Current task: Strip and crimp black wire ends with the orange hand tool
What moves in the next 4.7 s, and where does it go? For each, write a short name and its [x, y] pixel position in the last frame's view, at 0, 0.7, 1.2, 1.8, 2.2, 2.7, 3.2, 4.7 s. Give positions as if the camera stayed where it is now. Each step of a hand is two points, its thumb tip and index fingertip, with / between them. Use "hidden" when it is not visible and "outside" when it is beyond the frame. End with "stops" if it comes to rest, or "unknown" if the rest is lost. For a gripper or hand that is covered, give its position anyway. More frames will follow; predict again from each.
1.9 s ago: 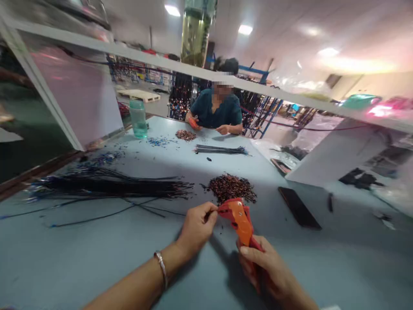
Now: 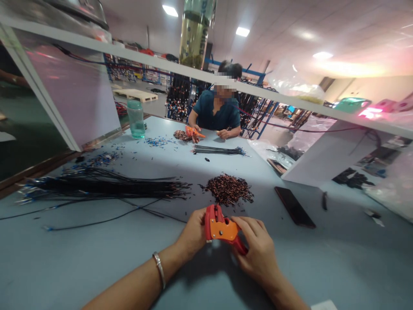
orange and red wire stripping tool: [226, 231] [229, 230] [228, 227] [252, 216] [244, 224] [243, 227] [242, 229] [240, 227]
left hand: [229, 222]/[223, 222] [229, 227]/[229, 230] [229, 226]/[222, 231] [212, 211]/[216, 215] [208, 207]/[212, 210] [215, 210]/[218, 214] [215, 212]/[219, 216] [215, 213]/[218, 219]
right hand: [237, 239]/[230, 219] [238, 240]/[232, 223] [240, 241]/[233, 232] [243, 231]/[241, 226] [248, 245]/[234, 238] [248, 254]/[233, 246] [246, 257]/[232, 250] [237, 249]/[241, 259]

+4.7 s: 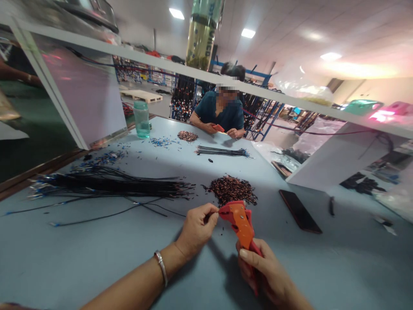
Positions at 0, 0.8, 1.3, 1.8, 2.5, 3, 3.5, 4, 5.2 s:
orange and red wire stripping tool: [243, 229] [244, 231] [231, 231] [231, 229] [232, 227] [258, 221] [248, 228] [245, 231] [246, 233]
left hand: [218, 214]/[221, 220] [222, 214]/[221, 220] [233, 226]/[231, 226] [231, 228]/[232, 230] [232, 223]/[227, 230] [212, 209]/[216, 213] [214, 209]/[219, 211] [218, 211]/[221, 214] [219, 214]/[223, 218]
right hand: [241, 251]/[244, 261] [241, 246]/[240, 229] [240, 240]/[236, 221] [241, 243]/[235, 224] [242, 240]/[236, 236] [250, 237]/[244, 229] [253, 253]/[237, 244] [250, 262]/[234, 251] [250, 263]/[234, 255]

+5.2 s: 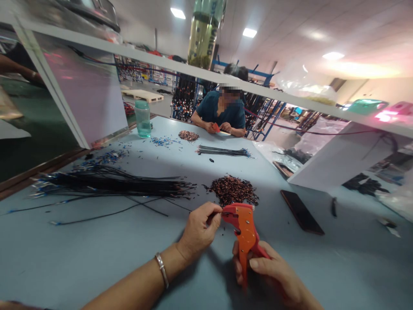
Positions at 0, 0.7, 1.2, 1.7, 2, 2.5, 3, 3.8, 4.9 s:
orange and red wire stripping tool: [247, 233] [247, 233] [246, 232] [257, 227] [255, 225] [232, 239] [233, 232] [234, 232] [266, 218]
left hand: [220, 214]/[224, 218] [220, 214]/[224, 219] [220, 214]/[223, 220] [213, 208]/[215, 213] [215, 209]/[216, 214] [229, 228]/[224, 229] [234, 228]/[233, 229] [233, 232]/[235, 231] [213, 207]/[213, 211]
right hand: [251, 264]/[235, 255] [245, 259]/[244, 261] [243, 255]/[245, 261] [253, 252]/[250, 256] [255, 252]/[242, 240] [242, 247]/[237, 229] [243, 241]/[237, 224] [244, 241]/[237, 232] [257, 233]/[255, 219]

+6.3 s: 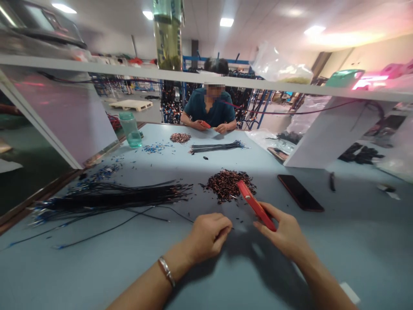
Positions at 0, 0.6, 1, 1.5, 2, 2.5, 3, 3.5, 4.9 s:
orange and red wire stripping tool: [256, 207] [273, 232] [255, 205] [242, 237] [234, 201] [231, 214] [232, 214] [233, 217] [236, 220]
black wire with blue tip: [141, 214] [139, 213] [138, 212] [135, 214] [138, 214] [136, 215] [133, 215] stops
left hand: [227, 229]/[230, 236] [220, 220]/[224, 224] [218, 218]/[222, 221] [209, 205]/[212, 206] [205, 203]/[208, 205] [208, 200]/[208, 203] [208, 203]/[210, 206] [207, 204]/[211, 206] [208, 207]/[213, 211]
right hand: [259, 221]/[252, 206] [292, 242]/[275, 229] [269, 219]/[266, 209] [267, 240]/[246, 227] [234, 220]/[223, 209] [238, 238]/[224, 226] [239, 241]/[225, 228] [238, 244]/[227, 234] [242, 249]/[229, 240]

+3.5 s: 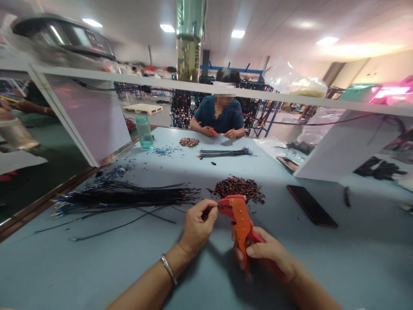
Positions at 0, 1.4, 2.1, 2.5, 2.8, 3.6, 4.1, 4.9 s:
orange and red wire stripping tool: [243, 224] [246, 228] [250, 229] [247, 228] [246, 227] [243, 225] [238, 225] [250, 212]
right hand: [248, 252]/[236, 241] [251, 257]/[238, 248] [256, 259]/[238, 245] [254, 258]/[239, 249] [249, 255]/[241, 252] [242, 251]/[245, 259] [235, 247]/[239, 254] [244, 233]/[238, 224]

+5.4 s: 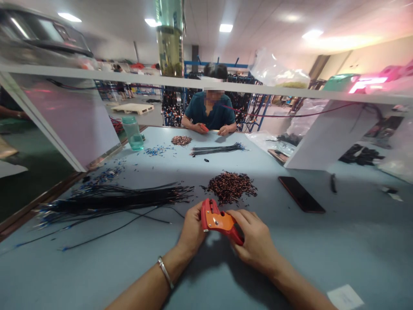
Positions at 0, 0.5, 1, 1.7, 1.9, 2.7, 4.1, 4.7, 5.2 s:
orange and red wire stripping tool: [223, 222] [224, 221] [226, 220] [226, 219] [226, 218] [238, 209] [234, 219] stops
left hand: [220, 216]/[216, 217] [222, 215]/[221, 216] [226, 217]/[227, 219] [227, 217]/[226, 220] [226, 216]/[224, 221] [206, 205]/[209, 206] [210, 206]/[214, 208] stops
right hand: [234, 233]/[226, 214] [236, 232]/[228, 212] [238, 231]/[229, 214] [238, 232]/[232, 227] [239, 232]/[234, 230] [240, 229]/[231, 225] [239, 243]/[229, 238] [243, 247]/[229, 240] [239, 245]/[236, 248]

